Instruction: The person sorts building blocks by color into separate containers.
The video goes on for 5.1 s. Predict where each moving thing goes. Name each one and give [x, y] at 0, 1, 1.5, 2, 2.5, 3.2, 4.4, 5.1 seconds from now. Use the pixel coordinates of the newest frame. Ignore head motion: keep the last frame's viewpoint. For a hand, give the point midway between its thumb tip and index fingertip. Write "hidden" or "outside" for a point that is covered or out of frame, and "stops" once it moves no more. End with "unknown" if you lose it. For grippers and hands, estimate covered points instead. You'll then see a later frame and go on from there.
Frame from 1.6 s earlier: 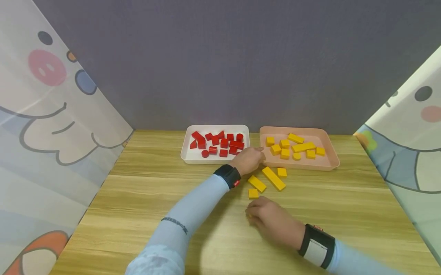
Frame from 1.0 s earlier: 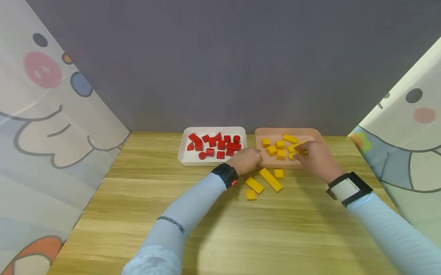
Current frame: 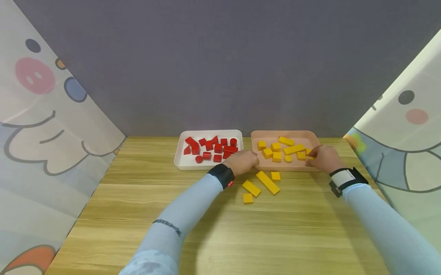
long yellow bar block: [268, 183] [268, 183] [268, 183] [265, 179] [265, 186] [290, 159] [301, 137] [300, 142]
left hand: [258, 171] [263, 164] [259, 156] [258, 158] [258, 159] stops
right hand: [312, 161] [294, 162] [269, 178] [267, 190] [271, 197] [296, 164] [309, 143] [310, 142]

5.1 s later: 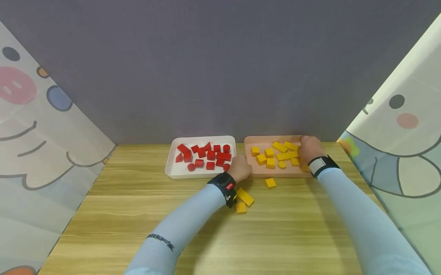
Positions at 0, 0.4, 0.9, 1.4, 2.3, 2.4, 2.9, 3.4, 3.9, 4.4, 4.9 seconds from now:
medium yellow rectangular block: [245, 197] [245, 197] [245, 197] [245, 197] [244, 195] [245, 196] [255, 198] [271, 156] [271, 141] stops
right hand: [304, 146] [301, 147] [270, 180] [249, 207] [245, 202] [246, 203] [258, 203] [276, 164] [274, 145] stops

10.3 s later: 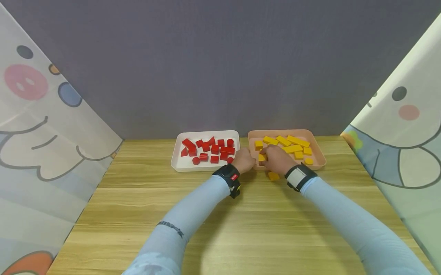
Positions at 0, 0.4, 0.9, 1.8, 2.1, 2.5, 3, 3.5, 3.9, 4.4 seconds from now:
yellow cube block: [274, 176] [274, 176] [274, 176] [274, 176] [274, 176] [272, 175] [274, 178] [291, 157] [298, 155] [297, 156]
right hand: [261, 160] [261, 161] [264, 159] [282, 193] [276, 190] [272, 175] [274, 181] [294, 160] [303, 161] [300, 164]

